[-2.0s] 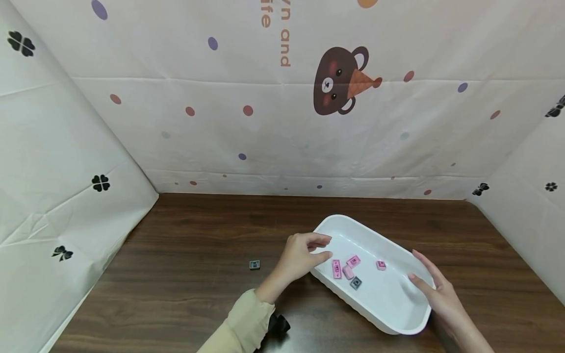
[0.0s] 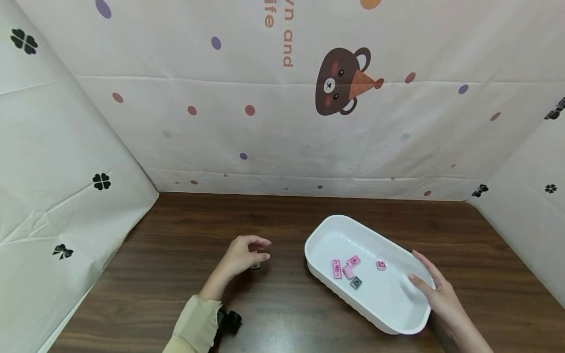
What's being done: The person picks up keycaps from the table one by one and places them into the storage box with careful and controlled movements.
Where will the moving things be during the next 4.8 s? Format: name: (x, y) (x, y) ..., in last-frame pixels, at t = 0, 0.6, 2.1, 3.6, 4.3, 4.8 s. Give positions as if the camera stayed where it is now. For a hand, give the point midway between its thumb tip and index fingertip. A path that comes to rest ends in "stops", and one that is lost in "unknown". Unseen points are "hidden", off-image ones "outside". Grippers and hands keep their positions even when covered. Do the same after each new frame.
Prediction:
dark gray keycap: (255, 266) hidden (271, 256) (312, 245) (333, 248) (345, 251)
left hand: (270, 252) (266, 261) (277, 259) (321, 247) (342, 251) (354, 254)

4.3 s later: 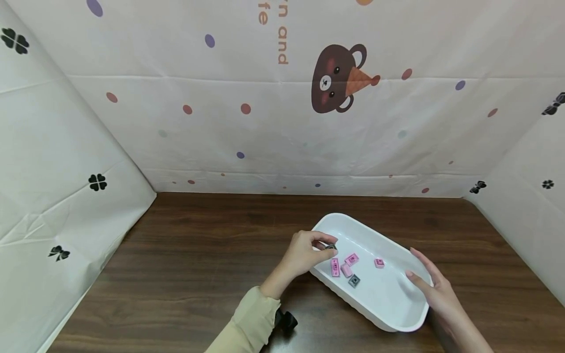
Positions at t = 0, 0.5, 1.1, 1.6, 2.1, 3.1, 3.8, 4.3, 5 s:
dark gray keycap: (330, 246) (342, 250) (351, 253) (360, 258) (365, 260) (371, 279) stops
left hand: (340, 250) (352, 252) (362, 256) (372, 262) (377, 265) (380, 271) (373, 260) (358, 255) (336, 244)

